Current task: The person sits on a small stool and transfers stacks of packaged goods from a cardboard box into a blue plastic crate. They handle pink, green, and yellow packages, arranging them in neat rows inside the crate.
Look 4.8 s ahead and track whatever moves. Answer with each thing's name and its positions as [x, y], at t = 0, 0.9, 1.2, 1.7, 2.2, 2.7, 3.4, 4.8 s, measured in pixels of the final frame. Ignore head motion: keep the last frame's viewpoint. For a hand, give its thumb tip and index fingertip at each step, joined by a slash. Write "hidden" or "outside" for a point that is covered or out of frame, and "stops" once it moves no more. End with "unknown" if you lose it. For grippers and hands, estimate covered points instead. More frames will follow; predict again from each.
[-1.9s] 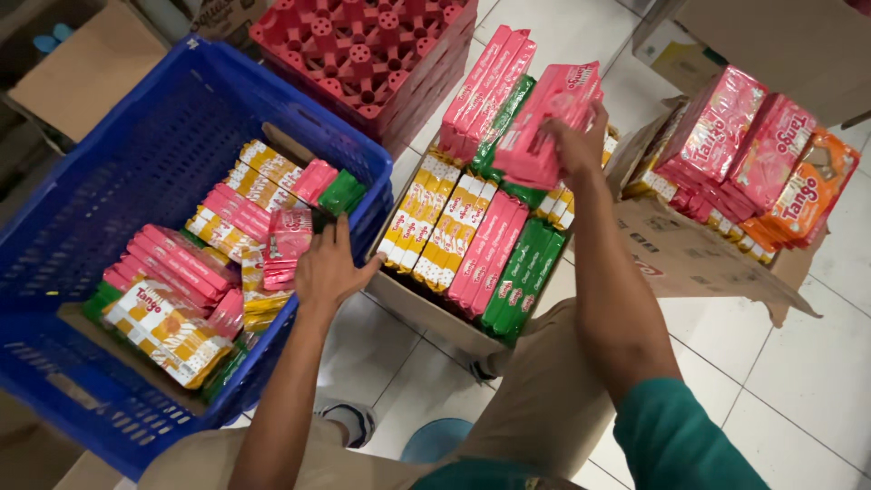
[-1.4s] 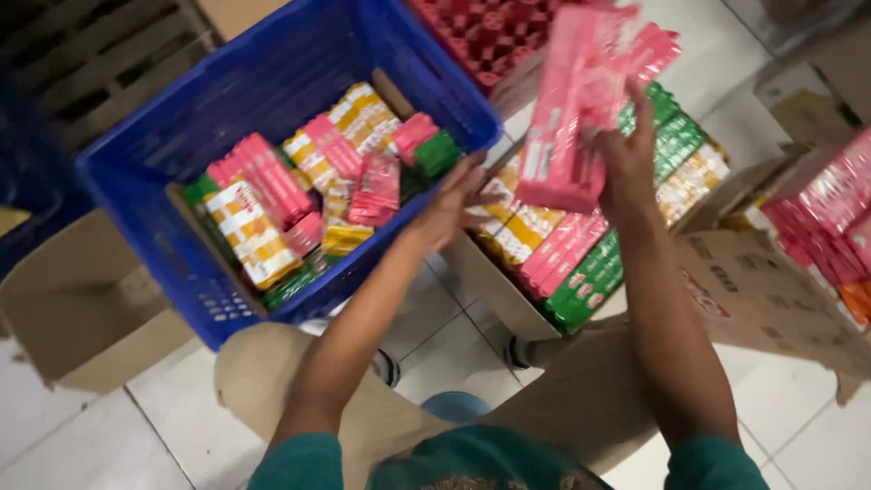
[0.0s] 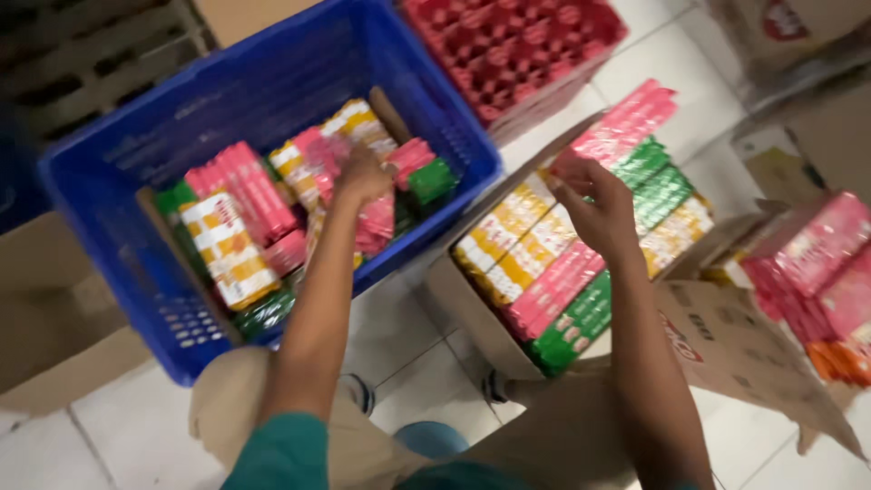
pink wafer pack stack: [619, 127] [623, 137] [617, 130] [453, 190] [374, 132] [395, 137] [386, 145] [386, 145]
left hand: [393, 170]/[367, 155] [462, 217]/[450, 198] [474, 219]/[459, 183] [462, 198]/[461, 184] [372, 121]/[377, 129] [378, 122]/[379, 127] [457, 298]/[464, 254] [452, 273]/[461, 260]
right hand: [552, 183]/[561, 166] [591, 117]/[634, 98] [631, 119]/[641, 82] [487, 205]/[479, 158] [470, 212]/[470, 193] [477, 216]/[480, 194] [571, 239]/[581, 209] [594, 290]/[623, 262]

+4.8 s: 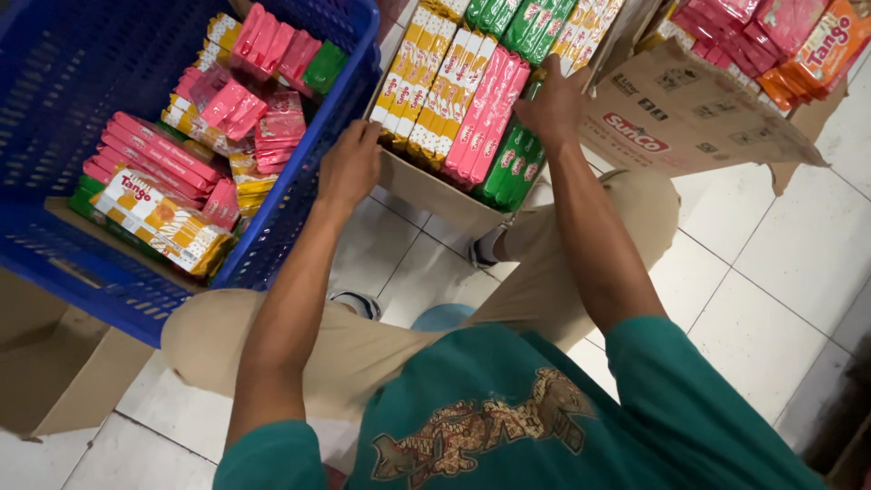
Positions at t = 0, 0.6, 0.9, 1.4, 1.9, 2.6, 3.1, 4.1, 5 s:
green wafer pack stack: [516, 157] [518, 152] [526, 150] [409, 80] [194, 73] [194, 46] [175, 45] stops
pink wafer pack stack: [486, 116] [486, 116] [486, 116] [486, 116] [486, 116] [486, 116] [486, 116] [482, 118] [424, 83]
left hand: [376, 148]/[379, 130] [384, 163]/[381, 130] [386, 165]/[382, 134] [420, 186]/[366, 61] [195, 89]/[156, 33] [195, 60]/[195, 54] [329, 96]/[333, 78] [355, 188]/[352, 157] [384, 121]/[370, 80]
right hand: [525, 107]/[544, 63] [516, 103]/[549, 85] [541, 107]/[572, 100] [447, 75]/[474, 49] [277, 141]/[273, 88] [274, 146]/[273, 128] [313, 160]/[296, 126] [451, 121]/[495, 89] [432, 98]/[463, 35]

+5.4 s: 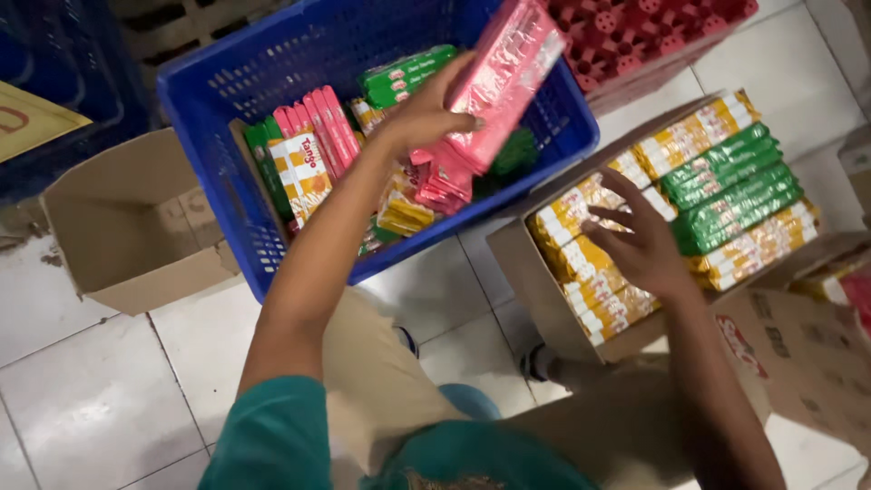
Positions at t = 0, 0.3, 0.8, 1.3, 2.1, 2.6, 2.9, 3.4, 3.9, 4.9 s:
pink wafer pack stack: [504, 79] [431, 45] [422, 77] stops
cardboard box of wafer packs: [660, 218] [660, 218] [660, 218] [662, 223] [644, 218] [674, 184] [696, 156] [704, 158] [710, 137] [697, 131]
left hand: [479, 127]/[474, 51] [416, 96]/[425, 27] [425, 113]/[429, 97] [538, 267]/[553, 240] [553, 282]/[554, 251] [617, 247]/[610, 218] [644, 210]/[632, 182] [614, 222]/[625, 197] [415, 238]/[414, 224] [403, 231]/[403, 235]
right hand: [588, 228]/[603, 175] [606, 203]/[623, 169] [585, 221]/[591, 189] [711, 256]/[749, 258] [675, 284]/[710, 275] [728, 243]/[760, 234] [754, 215]/[786, 204] [723, 228]/[769, 221] [631, 199]/[634, 174] [449, 174]/[459, 171]

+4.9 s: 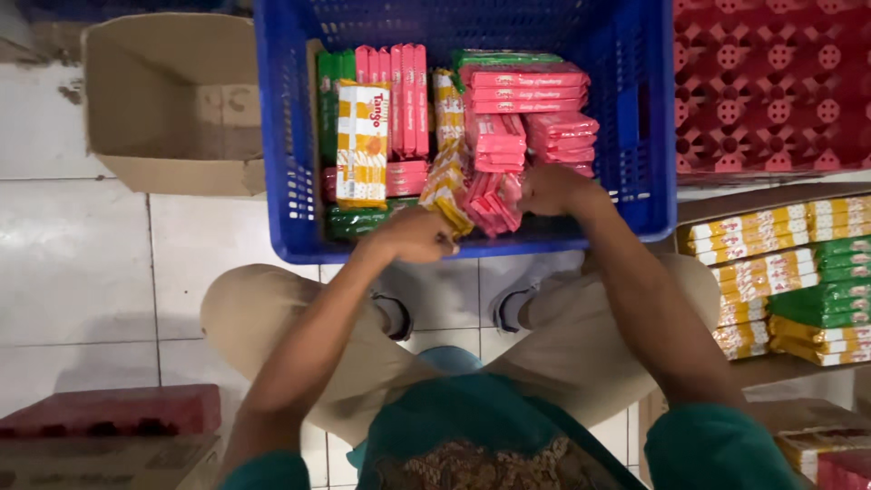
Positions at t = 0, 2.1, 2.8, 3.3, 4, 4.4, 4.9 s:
pink wafer pack stack: [561, 133] [441, 85] [403, 99] stops
pink wafer pack stack: [527, 90] [527, 90] [527, 90] [527, 90] [521, 94] [513, 91] [388, 149]
left hand: [453, 252]/[448, 252] [390, 170]/[337, 116] [393, 167]/[341, 114] [389, 165]/[346, 111] [400, 174]/[384, 107] [398, 166]/[369, 97] [398, 183]/[395, 120]
right hand: [517, 208]/[527, 206] [449, 40]/[475, 31] [369, 93]/[405, 56] [386, 122]/[403, 102] [524, 124]/[500, 80] [528, 123]/[511, 62] [422, 174]/[395, 100]

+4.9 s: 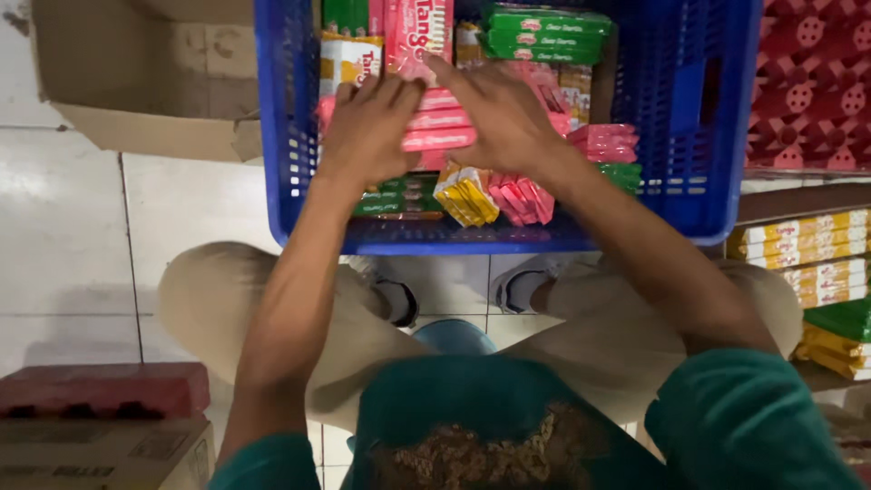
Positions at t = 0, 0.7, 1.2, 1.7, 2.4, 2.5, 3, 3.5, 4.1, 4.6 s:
pink wafer pack stack: [542, 98] [533, 109] [490, 155] [450, 179] [424, 133] [425, 129] [420, 129] [420, 133] [428, 144] [422, 141]
green wafer pack stack: [547, 35] [547, 35] [547, 35] [547, 35] [529, 55] [524, 50] [520, 24] [518, 9] [523, 15] [523, 15]
pink wafer pack stack: [408, 120] [348, 57] [354, 52] [352, 65] stops
pink wafer pack stack: [521, 197] [521, 197] [521, 197] [521, 197] [521, 197] [521, 197] [521, 197] [521, 197] [530, 166] [533, 85]
left hand: [419, 162]/[421, 84] [372, 96]/[331, 35] [371, 88]/[382, 50] [444, 214]/[465, 142] [445, 168]/[439, 91] [457, 157]/[442, 87] [447, 152]/[439, 83] [454, 148]/[439, 80] [454, 163]/[447, 81] [451, 161]/[443, 83]
right hand: [448, 153]/[426, 60] [512, 102]/[524, 87] [514, 160]/[481, 109] [475, 144]/[445, 112] [538, 93]/[510, 26] [533, 81]/[506, 25] [516, 57]/[501, 9] [502, 63]/[503, 5] [517, 152]/[552, 125] [536, 96]/[514, 57]

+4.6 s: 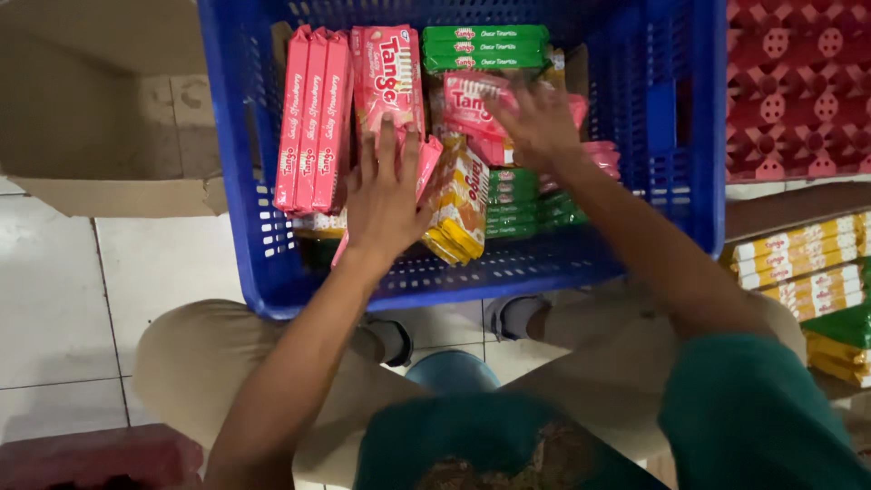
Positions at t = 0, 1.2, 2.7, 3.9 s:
pink wafer pack stack: [395, 191] [396, 184] [501, 121] [492, 132]
pink wafer pack stack: [506, 116] [484, 91] stops
yellow and white wafer pack stack: [457, 201] [457, 201] [464, 210] [459, 228]
left hand: [428, 204]/[411, 130] [422, 215]/[393, 133] [479, 244]/[481, 212] [397, 200]/[392, 153]
right hand: [509, 128]/[483, 93] [485, 116]/[464, 74] [521, 153]/[488, 94] [450, 229]/[412, 244]

